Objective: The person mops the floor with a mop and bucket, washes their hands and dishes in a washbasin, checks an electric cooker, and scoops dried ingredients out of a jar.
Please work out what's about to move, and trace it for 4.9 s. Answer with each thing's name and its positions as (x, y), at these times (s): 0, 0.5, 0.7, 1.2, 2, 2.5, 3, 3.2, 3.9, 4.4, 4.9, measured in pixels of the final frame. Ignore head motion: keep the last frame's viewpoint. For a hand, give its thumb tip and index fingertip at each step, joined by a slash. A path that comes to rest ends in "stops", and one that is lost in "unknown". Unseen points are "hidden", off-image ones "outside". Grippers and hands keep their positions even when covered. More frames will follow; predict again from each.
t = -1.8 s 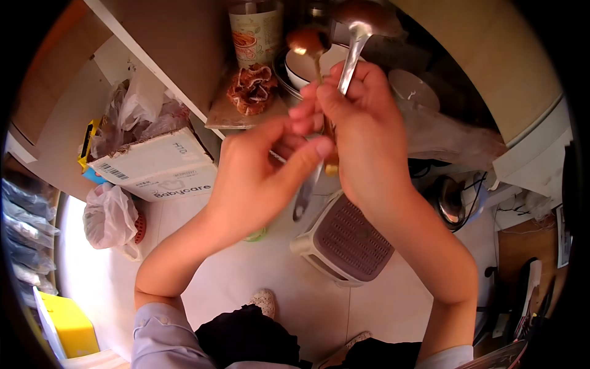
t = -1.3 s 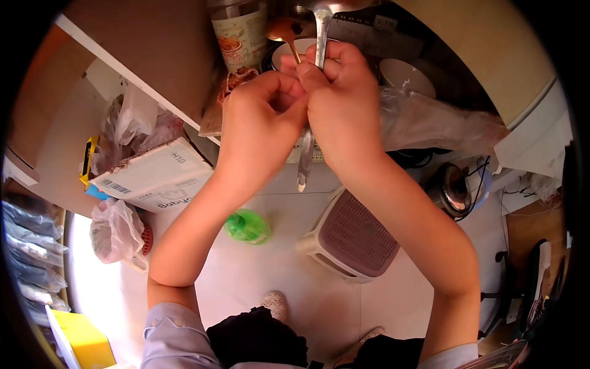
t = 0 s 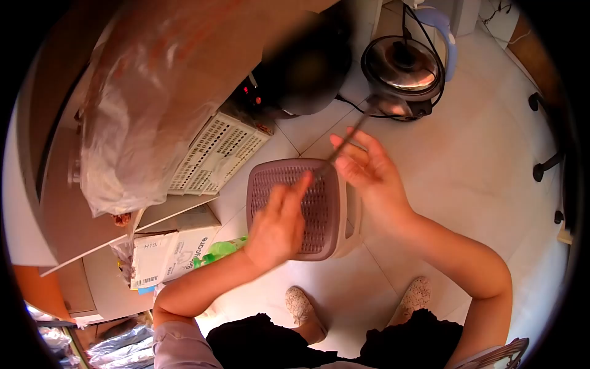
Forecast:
silver metal ladle: (355, 131) hidden hidden hidden hidden (293, 83) (284, 68) (283, 70) hidden hidden (287, 67)
left hand: (291, 208)/(304, 179) (276, 90)/(279, 83) (287, 80)/(290, 77) (271, 84)/(268, 88) (274, 78)/(272, 80) (283, 84)/(286, 88) (263, 84)/(267, 85) (259, 81)/(260, 78) (280, 79)/(276, 79) (292, 87)/(294, 91) (272, 82)/(272, 82)
right hand: (342, 159)/(349, 131) (409, 224)/(407, 213) (414, 214)/(411, 205) (410, 209)/(407, 203) (409, 206)/(407, 202) (406, 208)/(403, 203) (404, 210)/(401, 204) (405, 210)/(402, 204) stops

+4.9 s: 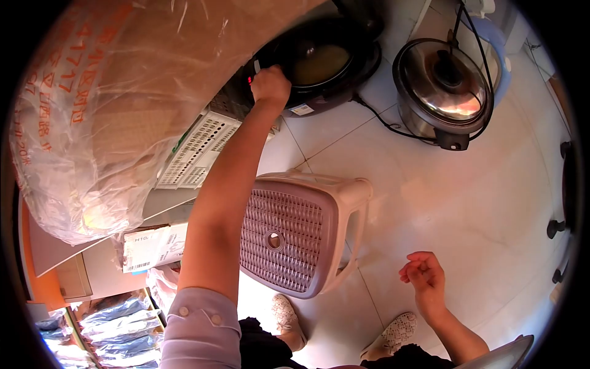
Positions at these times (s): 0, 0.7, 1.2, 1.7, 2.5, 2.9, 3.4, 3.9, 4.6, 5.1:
silver metal ladle: (301, 59) (308, 74) (300, 55) (301, 53) (303, 50) (293, 47) (287, 54) (288, 58) (267, 227) (96, 249)
left hand: (279, 76)/(280, 75) (292, 82)/(294, 82) (270, 80)/(273, 74) (276, 81)/(272, 81) (270, 79)/(273, 72) (262, 90)/(268, 72) (262, 92)/(264, 80) (262, 97)/(264, 87) (198, 274)/(207, 262) (104, 303)/(105, 293)
right hand: (412, 267)/(410, 259) (411, 272)/(410, 264) (411, 273)/(409, 265) (413, 273)/(411, 264) (410, 275)/(408, 267) (410, 278)/(409, 271) (406, 286)/(405, 277) (398, 301)/(397, 292) (365, 312)/(363, 303) (340, 320)/(340, 312)

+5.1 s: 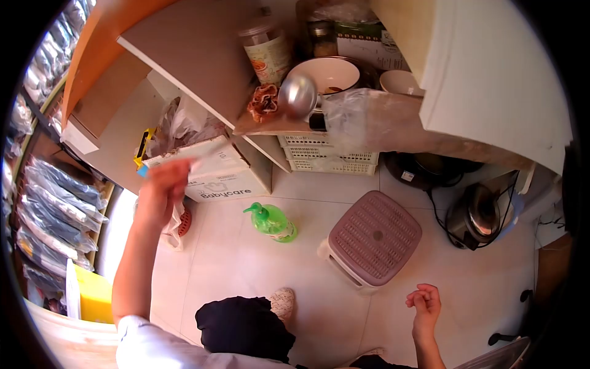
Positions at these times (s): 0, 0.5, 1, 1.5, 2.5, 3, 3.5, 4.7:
silver metal ladle: (263, 120) (293, 81) (301, 82) stops
plastic canister with cream label: (267, 54) (267, 54) (270, 54) (249, 21) (262, 48) (266, 63) stops
left hand: (182, 169)/(194, 161) (240, 62)/(245, 71) (285, 32)/(257, 25) (259, 22)/outside (278, 25)/(258, 10) (281, 27)/(271, 18) (291, 33)/(282, 23) (354, 313)/(376, 276)
right hand: (419, 293)/(420, 287) (412, 293)/(415, 286) (407, 289)/(410, 281) (398, 286)/(399, 278) (378, 283)/(380, 271) (389, 272)/(391, 261) (403, 279)/(405, 268) (365, 329)/(366, 281)

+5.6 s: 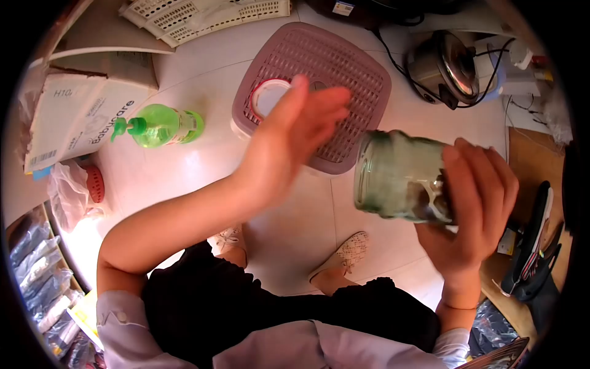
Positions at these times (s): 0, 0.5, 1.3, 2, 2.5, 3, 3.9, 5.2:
glass jar of dried fruit: (406, 178) (364, 180) (401, 162) (402, 175) (396, 174) (390, 165) (382, 188) (373, 191)
left hand: (300, 79)/(344, 95) (334, 132)/(364, 139) (260, 80)/(278, 27) unknown
right hand: (430, 192)/(439, 154) (358, 225)/(402, 144) (445, 130)/(419, 123) (449, 141)/(423, 137) (443, 142)/(418, 140) (437, 145)/(415, 138) (434, 157)/(405, 159) (424, 153)/(397, 159)

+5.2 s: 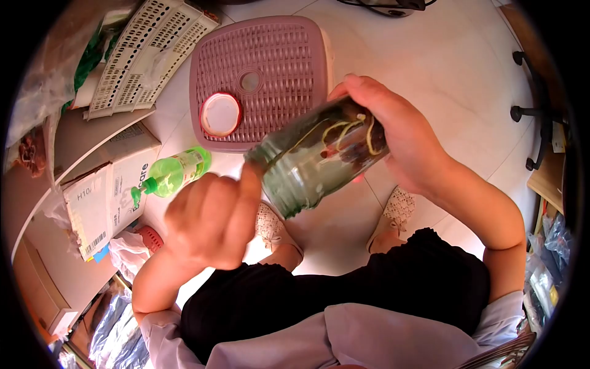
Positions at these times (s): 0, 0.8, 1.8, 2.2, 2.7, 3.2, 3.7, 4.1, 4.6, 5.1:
small gold spoon: (295, 146) (301, 127) (282, 121) (273, 125) (293, 126) (277, 126) (295, 112) (293, 114) (241, 110) (179, 144)
glass jar of dried fruit: (320, 153) (319, 130) (324, 105) (315, 118) (307, 125) (307, 110) (312, 106) (311, 103) (311, 88) (298, 77)
left hand: (236, 188)/(245, 160) (239, 182)/(259, 146) (224, 155)/(238, 135) (198, 151)/(217, 128) (236, 160)/(258, 128) (225, 158)/(242, 136) (239, 142)/(254, 133) (246, 138)/(269, 129) (204, 136)/(224, 121) (169, 166)/(171, 148)
right hand: (359, 76)/(336, 102) (366, 62)/(340, 77) (372, 34)/(341, 55) (359, 43)/(329, 76) (348, 53)/(311, 90) (356, 44)/(317, 78) (364, 44)/(331, 70) (360, 42)/(329, 68) (359, 38)/(330, 63) (340, 28)/(318, 54)

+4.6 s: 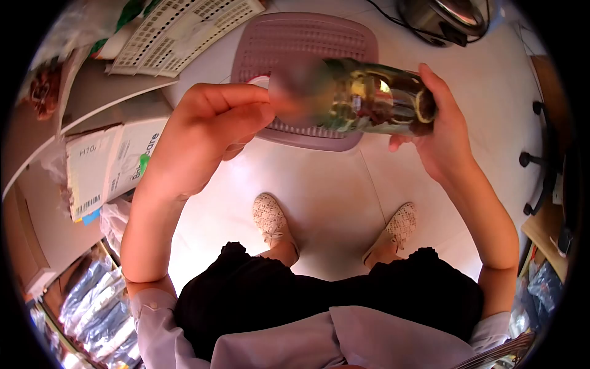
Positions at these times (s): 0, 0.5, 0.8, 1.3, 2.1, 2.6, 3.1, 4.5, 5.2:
small gold spoon: (309, 100) (216, 118) (216, 118) (251, 132) (122, 210) hidden (27, 255) hidden (55, 169)
glass jar of dried fruit: (371, 98) (359, 84) (356, 86) (344, 109) (153, 213) (116, 182) hidden hidden hidden
left hand: (265, 115)/(285, 106) (199, 138)/(205, 119) (196, 150)/(206, 126) (221, 148)/(236, 122) (178, 289)/(65, 191) unknown
right hand: (426, 67)/(393, 80) (413, 52)/(383, 68) (410, 55)/(381, 68) (401, 62)/(365, 74) (214, 152)/(195, 152) (154, 243)/(116, 160) unknown

